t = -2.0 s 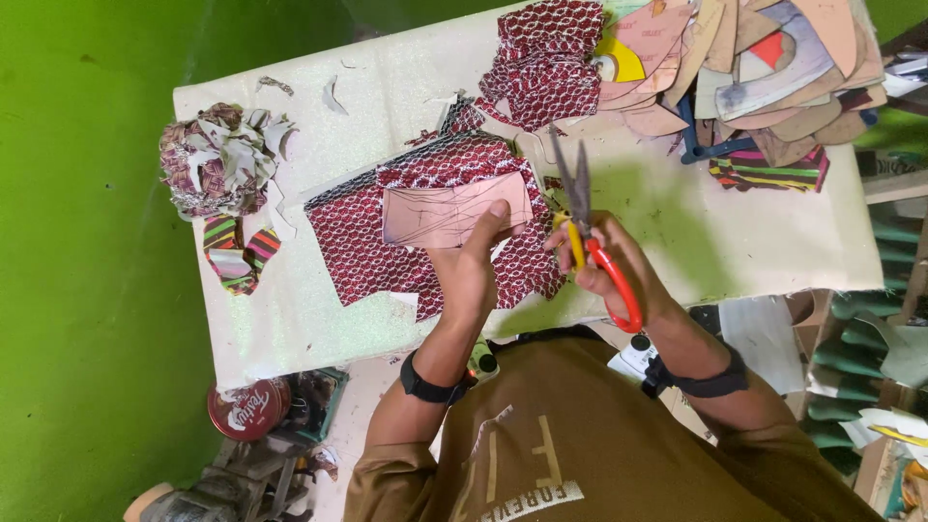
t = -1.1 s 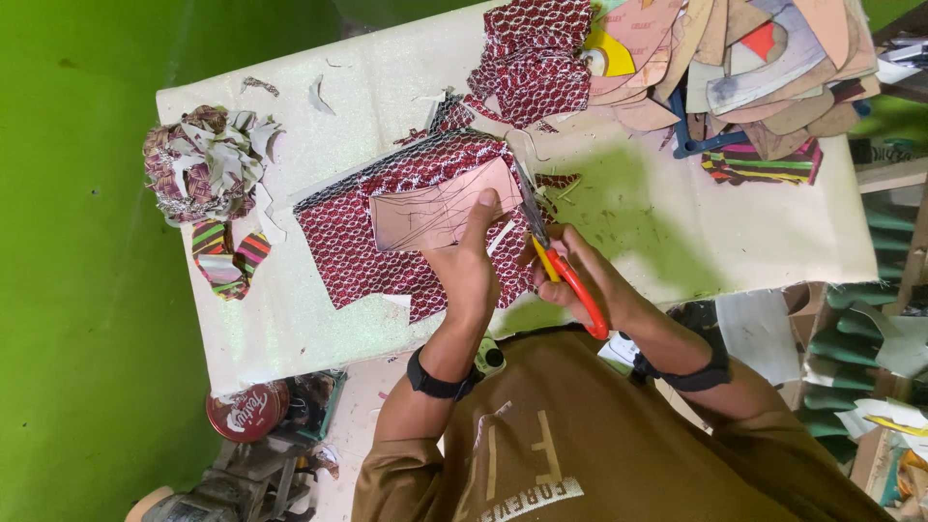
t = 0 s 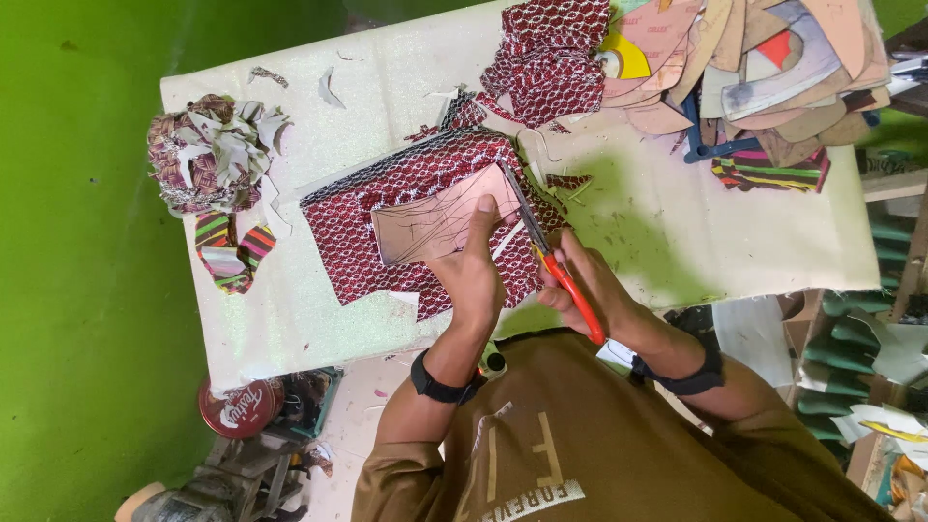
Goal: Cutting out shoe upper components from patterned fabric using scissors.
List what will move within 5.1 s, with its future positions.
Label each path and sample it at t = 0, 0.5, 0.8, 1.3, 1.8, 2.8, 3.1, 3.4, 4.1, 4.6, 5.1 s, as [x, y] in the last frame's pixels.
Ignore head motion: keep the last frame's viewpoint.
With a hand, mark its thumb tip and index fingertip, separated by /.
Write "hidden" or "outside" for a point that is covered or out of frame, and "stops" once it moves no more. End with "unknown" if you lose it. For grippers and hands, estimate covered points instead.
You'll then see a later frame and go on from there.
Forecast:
scissors with orange and yellow handles: [545, 252] [544, 254] [549, 256] [552, 256] [556, 255] [598, 220] [607, 221] [601, 224] [567, 214] [525, 224] [435, 269]
pink pattern template with maroon fabric piece: [442, 215] [443, 221] [444, 224] [448, 225] [457, 228] [488, 219] [527, 238] [542, 230] [504, 213] [391, 187] [314, 184]
left hand: [486, 202]/[477, 194] [486, 208]/[486, 206] [488, 211]/[481, 206] [493, 216]/[487, 209] [499, 222]/[497, 217] [525, 239]/[516, 228] [554, 271]/[551, 252] [561, 266]/[559, 249] [519, 247]/[512, 235] [417, 226]/[408, 207] [342, 220]/[335, 203]
right hand: [540, 303]/[559, 267] [534, 302]/[557, 269] [543, 310]/[559, 270] [550, 313]/[564, 272] [548, 312]/[560, 263] [575, 259]/[588, 230] [580, 261]/[594, 228] [574, 266]/[596, 237] [553, 251]/[572, 229] [535, 253]/[532, 238] [448, 265]/[432, 293]

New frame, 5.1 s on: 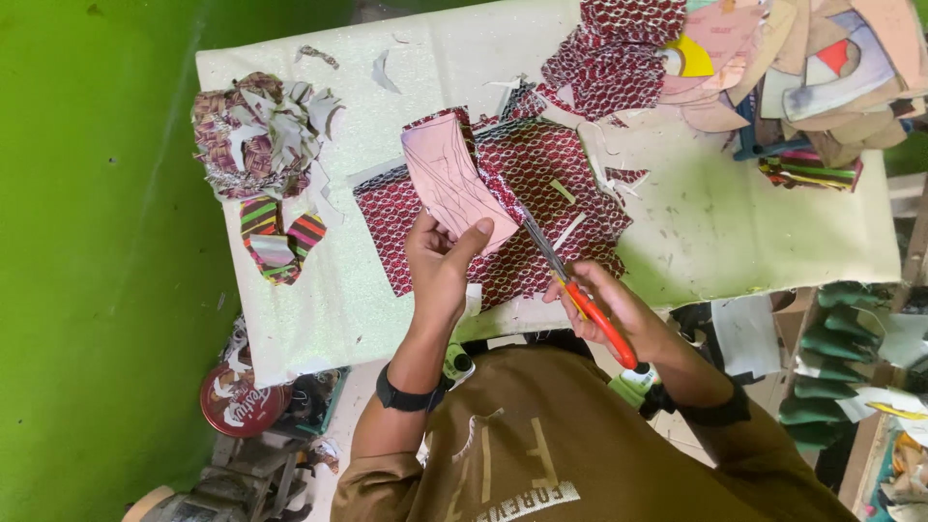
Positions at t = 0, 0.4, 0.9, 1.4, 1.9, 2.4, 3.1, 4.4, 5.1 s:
scissors with orange and yellow handles: [563, 276] [543, 285] [540, 295] [540, 300] [537, 300] [542, 300] [540, 299] [538, 293] [593, 304]
pink pattern template with maroon fabric piece: [455, 186] [456, 203] [453, 208] [456, 218] [462, 222] [473, 227] [475, 231] [488, 242] [482, 229]
left hand: [484, 224]/[474, 206] [484, 242]/[471, 216] [480, 247]/[469, 226] [481, 256]/[470, 235] [487, 260]/[477, 239] [497, 264]/[488, 242] [498, 271]/[489, 252] [509, 281]/[505, 262] [506, 268]/[497, 243]
right hand: [583, 272]/[553, 299] [551, 331]/[538, 297] [551, 344]/[538, 298] [548, 349]/[543, 316] [537, 337]/[541, 317] [543, 346]/[544, 316] [542, 342]/[543, 315] [526, 348]/[542, 309] [582, 374]/[571, 307]

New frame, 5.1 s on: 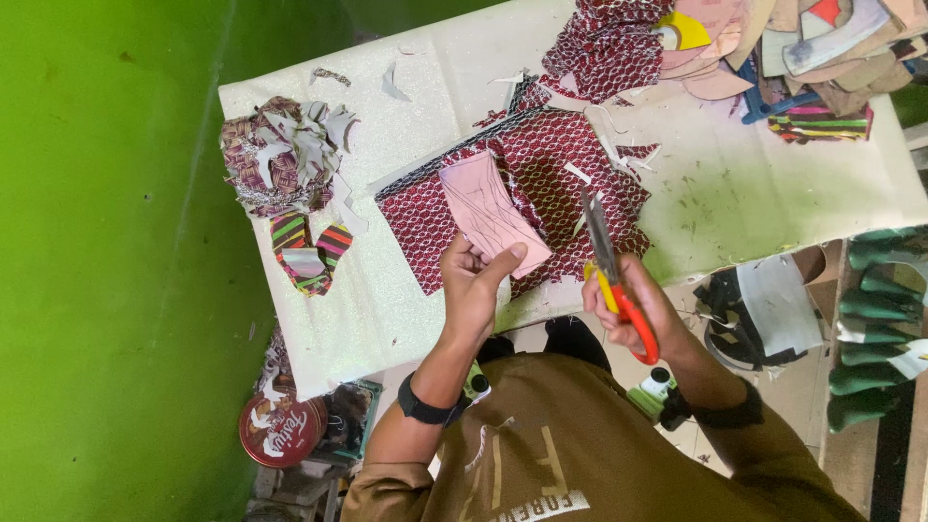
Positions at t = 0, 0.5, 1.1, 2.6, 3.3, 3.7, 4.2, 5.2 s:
scissors with orange and yellow handles: [610, 277] [602, 223] [590, 252] [727, 247] [749, 240] [741, 244] [736, 247] [730, 246]
pink pattern template with maroon fabric piece: [492, 215] [531, 227] [533, 250] [685, 217] [688, 218] [695, 219] [692, 230] [691, 230]
left hand: [520, 250]/[508, 226] [554, 255]/[544, 238] [521, 239]/[516, 238] [667, 204]/[664, 201] [668, 203]/[667, 201] [674, 206]/[673, 198] [672, 213]/[656, 194] [675, 210]/[642, 181]
right hand: [608, 347]/[589, 283] [570, 261]/[596, 231] [573, 282]/[597, 247] [740, 291]/[716, 249] [778, 292]/[734, 251] [766, 298]/[735, 260] [765, 302]/[709, 250] [753, 302]/[704, 244]

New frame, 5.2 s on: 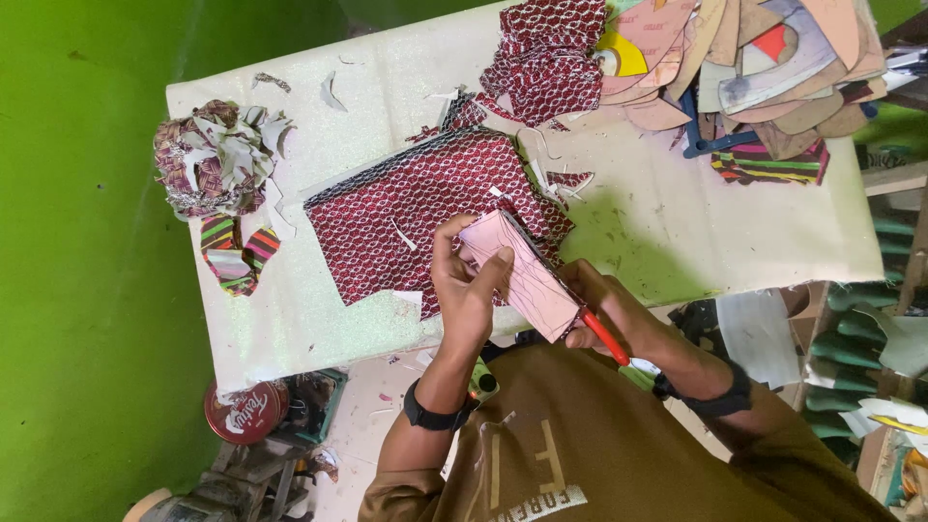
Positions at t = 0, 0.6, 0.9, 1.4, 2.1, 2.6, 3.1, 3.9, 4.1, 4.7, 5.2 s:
scissors with orange and yellow handles: [567, 290] [558, 286] [554, 283] [559, 279] [556, 281] [556, 279] [554, 275] [549, 275] [550, 274] [544, 270] [533, 263]
left hand: [506, 251]/[478, 221] [504, 250]/[483, 229] [503, 252]/[480, 230] [506, 253]/[487, 232] [510, 259]/[494, 237] [513, 259]/[497, 237] [507, 259]/[491, 227] [499, 239]/[489, 229] [505, 239]/[494, 228] [500, 238]/[490, 228] [490, 234]/[479, 223]
right hand: [566, 349]/[556, 285] [565, 352]/[550, 282] [569, 352]/[547, 289] [602, 355]/[558, 304] [579, 358]/[554, 275] [580, 358]/[553, 278] [578, 353]/[553, 280] [583, 349]/[564, 261] [584, 349]/[537, 266] [567, 342]/[531, 257] [560, 337]/[523, 247]

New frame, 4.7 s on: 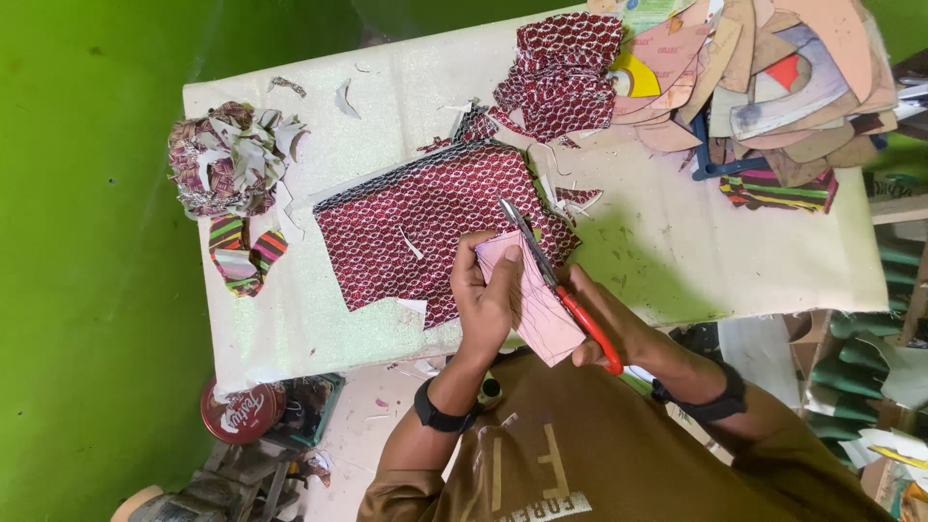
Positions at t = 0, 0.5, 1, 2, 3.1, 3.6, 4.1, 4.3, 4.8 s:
scissors with orange and yellow handles: [555, 286] [544, 278] [533, 276] [539, 276] [570, 237] [505, 230] [480, 215] [502, 208] [478, 225]
pink pattern template with maroon fabric piece: [529, 297] [518, 291] [504, 290] [505, 295] [506, 308] [454, 322] [409, 281] [411, 256] [385, 248]
left hand: [511, 252]/[502, 242] [501, 248]/[490, 237] [488, 246]/[480, 226] [496, 247]/[492, 227] [514, 262]/[514, 241] [480, 291]/[475, 245] [369, 254]/[403, 254] [330, 256]/[385, 255] [406, 278]/[413, 256]
right hand: [578, 361]/[541, 271] [572, 355]/[533, 262] [559, 357]/[532, 261] [564, 359]/[554, 258] [541, 283]/[552, 245] [480, 284]/[495, 241] [445, 252]/[473, 227] [460, 234]/[488, 218] [438, 239]/[473, 229]

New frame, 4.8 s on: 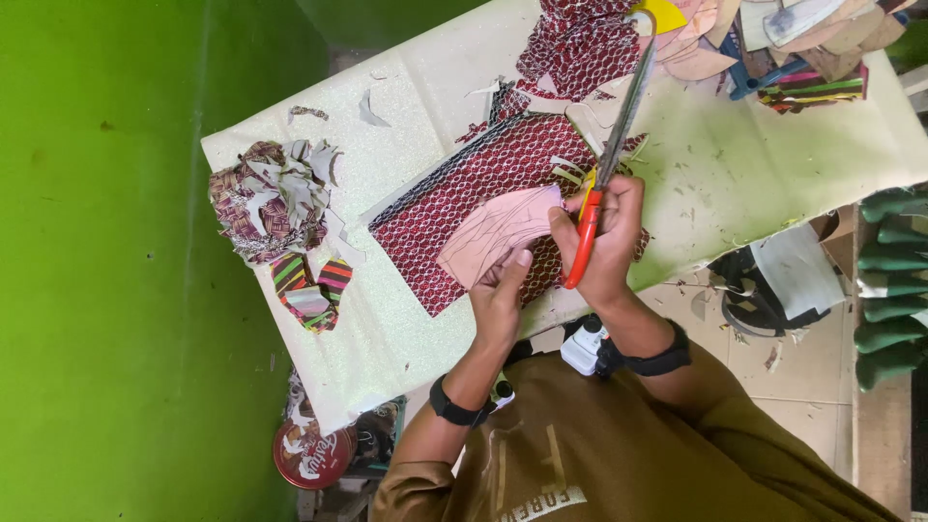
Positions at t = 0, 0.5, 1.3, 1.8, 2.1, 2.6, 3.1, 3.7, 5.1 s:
scissors with orange and yellow handles: [599, 183] [591, 179] [672, 189] [694, 179] [688, 181] [704, 186] [695, 197] [697, 197] [715, 172]
pink pattern template with maroon fabric piece: [497, 232] [502, 231] [590, 145] [614, 152] [615, 157] [613, 169] [606, 182] stops
left hand: [524, 257]/[519, 234] [532, 226]/[531, 219] [630, 130]/[620, 128] [656, 135]/[647, 137] [657, 140]/[644, 141] [649, 148]/[642, 151] [638, 164]/[638, 165] [644, 167]/[647, 168] [643, 171]/[640, 171]
right hand: [554, 208]/[595, 188] [558, 211]/[594, 185] [685, 238]/[657, 201] [691, 229]/[699, 171] [692, 226]/[683, 197] [740, 235]/[681, 202] [714, 250]/[696, 211] [722, 261]/[689, 212] [758, 231]/[690, 183]

